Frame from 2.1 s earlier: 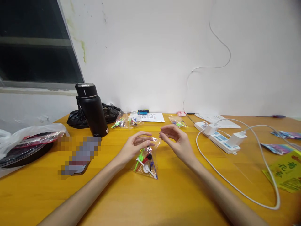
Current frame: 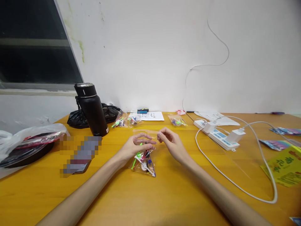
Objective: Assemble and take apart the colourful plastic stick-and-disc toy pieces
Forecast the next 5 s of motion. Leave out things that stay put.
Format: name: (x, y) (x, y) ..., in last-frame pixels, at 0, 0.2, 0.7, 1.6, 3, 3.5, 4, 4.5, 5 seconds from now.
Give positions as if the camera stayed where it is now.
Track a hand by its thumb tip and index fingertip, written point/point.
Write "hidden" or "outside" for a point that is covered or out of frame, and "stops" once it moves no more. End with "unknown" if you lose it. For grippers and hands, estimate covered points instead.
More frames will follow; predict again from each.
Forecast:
clear plastic bag of toy pieces: (144, 158) (145, 155) (149, 153) (151, 157) (149, 132) (156, 127) (188, 121) stops
left hand: (153, 146)/(150, 140) (151, 142)/(150, 136) (146, 135)/(147, 133) (148, 138)/(147, 132) (150, 141)/(148, 133) (137, 130)/(141, 132) (139, 132)/(142, 134) stops
right hand: (158, 134)/(158, 139) (155, 137)/(156, 137) (157, 135)/(156, 133) (156, 137)/(154, 135) (151, 142)/(151, 132) (157, 135)/(158, 127) (190, 126)/(197, 122) (190, 127)/(193, 123) (186, 123)/(183, 126)

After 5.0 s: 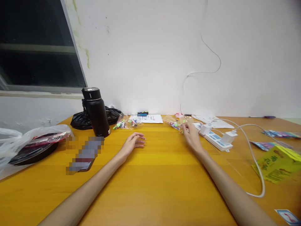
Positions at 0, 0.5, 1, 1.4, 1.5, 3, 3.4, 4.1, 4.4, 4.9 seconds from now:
clear plastic toy bag: (133, 122) (133, 122) (137, 125) (141, 133) (142, 132) (152, 143) (152, 145) (144, 134) (140, 131) (146, 140)
bunch of colourful stick-and-disc pieces: hidden hidden hidden hidden hidden hidden hidden (158, 138) (157, 145) (156, 147)
yellow plastic stick: hidden hidden hidden hidden hidden (139, 139) (143, 142) (146, 136) (145, 134) (151, 143)
yellow plastic disc: hidden hidden hidden hidden hidden (142, 143) (144, 144) (146, 137) (144, 134) (151, 143)
black arrow stick with disc: hidden hidden hidden hidden hidden hidden hidden (134, 137) (131, 135) (138, 142)
left hand: (141, 135)/(143, 137) (142, 136)/(144, 125) (141, 129)/(144, 124) (132, 131)/(134, 127) (133, 131)/(135, 127) (143, 137)/(144, 133) (144, 138)/(146, 134) (133, 130)/(134, 126) (130, 129)/(131, 123) (137, 134)/(139, 128)
right hand: (183, 125)/(181, 128) (166, 135)/(168, 142) (167, 134)/(168, 142) (168, 132)/(167, 140) (167, 132)/(165, 136) (156, 149)/(149, 138) (153, 153)/(147, 144) (162, 136)/(160, 135) (161, 143)/(158, 140) (159, 140)/(155, 139)

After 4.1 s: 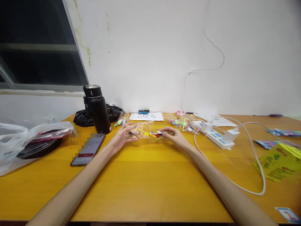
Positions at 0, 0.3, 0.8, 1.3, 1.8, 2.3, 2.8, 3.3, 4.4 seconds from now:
clear plastic toy bag: (143, 131) (140, 128) (145, 137) (150, 142) (145, 136) (136, 129) (138, 130) (143, 132) (148, 132)
bunch of colourful stick-and-disc pieces: (158, 135) (157, 141) (155, 143) stops
yellow plastic stick: (146, 133) (145, 131) (151, 140) (154, 146) (159, 141) (164, 137) (161, 135) hidden hidden
yellow plastic disc: (146, 134) (144, 131) (151, 140) (155, 146) (162, 141) (168, 137) (162, 136) hidden hidden
black arrow stick with disc: (134, 134) (131, 132) (138, 138) (144, 135) (150, 133) (157, 137) stops
left hand: (133, 127)/(134, 123) (130, 126)/(132, 120) (137, 130)/(140, 125) (143, 137)/(147, 130) (138, 131)/(141, 125) (131, 127)/(130, 122) (132, 127)/(132, 122) (137, 129)/(139, 125) (135, 126)/(134, 128)
right hand: (162, 133)/(160, 132) (161, 140)/(158, 137) (159, 136)/(154, 136) (152, 151)/(148, 146) (158, 137)/(157, 139) (165, 139)/(166, 140) (165, 135)/(163, 136) (160, 131)/(157, 133) (161, 126)/(160, 131)

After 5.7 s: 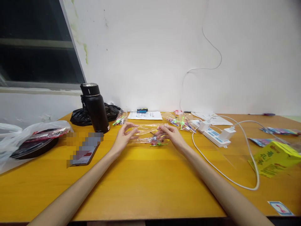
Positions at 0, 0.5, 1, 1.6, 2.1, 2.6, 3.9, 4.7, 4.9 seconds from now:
clear plastic toy bag: (147, 133) (149, 136) (149, 129) (148, 128) (147, 132) (134, 123) (123, 125) stops
left hand: (137, 128)/(135, 128) (137, 129)/(135, 129) (139, 131)/(135, 119) (138, 133)/(137, 120) (140, 136)/(140, 122) (125, 129)/(123, 118) (124, 134)/(130, 130) (136, 136)/(142, 134) (144, 144)/(147, 138)
right hand: (160, 126)/(158, 130) (161, 125)/(160, 130) (163, 123)/(160, 124) (160, 131)/(160, 119) (159, 134)/(156, 123) (161, 130)/(159, 123) (158, 136)/(158, 136) (159, 135)/(158, 135) (158, 138)/(157, 136)

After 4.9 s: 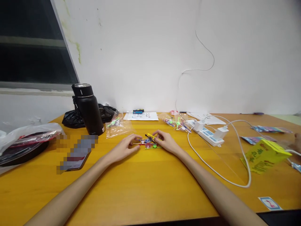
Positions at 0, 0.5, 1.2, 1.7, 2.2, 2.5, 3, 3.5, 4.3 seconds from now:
bunch of colourful stick-and-disc pieces: (149, 144) (146, 154) (141, 159) stops
yellow plastic stick: (150, 136) (147, 142) (148, 144) (143, 143) (147, 136) (147, 134) (141, 138) (142, 136) (150, 127)
yellow plastic disc: (153, 138) (149, 144) (148, 145) (146, 143) (151, 137) (151, 136) (142, 142) (142, 141) (132, 133)
black arrow stick with disc: (150, 138) (146, 144) (144, 146) (144, 147) (142, 147) (142, 147) hidden hidden (145, 146)
left hand: (139, 146)/(143, 139) (141, 149)/(143, 143) (135, 142)/(141, 141) (136, 143)/(141, 142) (138, 145)/(143, 148) (137, 144)/(144, 147) (143, 145)/(146, 141) (144, 144)/(142, 142) (134, 136)/(135, 134)
right hand: (154, 139)/(152, 137) (151, 144)/(147, 143) (149, 146)/(146, 145) (148, 145)/(147, 144) (150, 138)/(149, 137) (150, 135)/(149, 134) (145, 141)/(144, 139) (144, 141)/(143, 140) (152, 131)/(152, 130)

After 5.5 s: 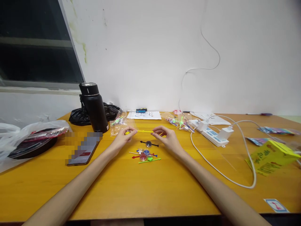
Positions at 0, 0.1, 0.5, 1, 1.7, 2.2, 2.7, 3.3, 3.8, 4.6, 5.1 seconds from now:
yellow plastic stick: (144, 131) (144, 132) (144, 133) (151, 129) (152, 132) (152, 132) (152, 132) (152, 132) (152, 132) (152, 132) hidden
yellow plastic disc: (127, 133) (127, 133) (128, 134) (130, 135) (137, 136) (143, 137) (154, 134) (164, 127) (174, 132) stops
left hand: (138, 131)/(136, 133) (138, 131)/(136, 134) (138, 131)/(136, 136) (134, 130)/(135, 132) (142, 133)/(142, 132) (145, 138)/(146, 138) (140, 134)/(141, 133) (140, 138)/(143, 138) (142, 143)/(145, 142) (142, 135)/(144, 131) (148, 143)/(149, 141)
right hand: (153, 133)/(153, 132) (154, 133)/(153, 132) (153, 134)/(153, 136) (160, 130)/(160, 131) (156, 133)/(154, 130) (146, 145)/(143, 139) (151, 136)/(157, 135) (163, 128)/(166, 127) (174, 132)/(174, 129) (148, 141)/(145, 140) (150, 141)/(148, 139)

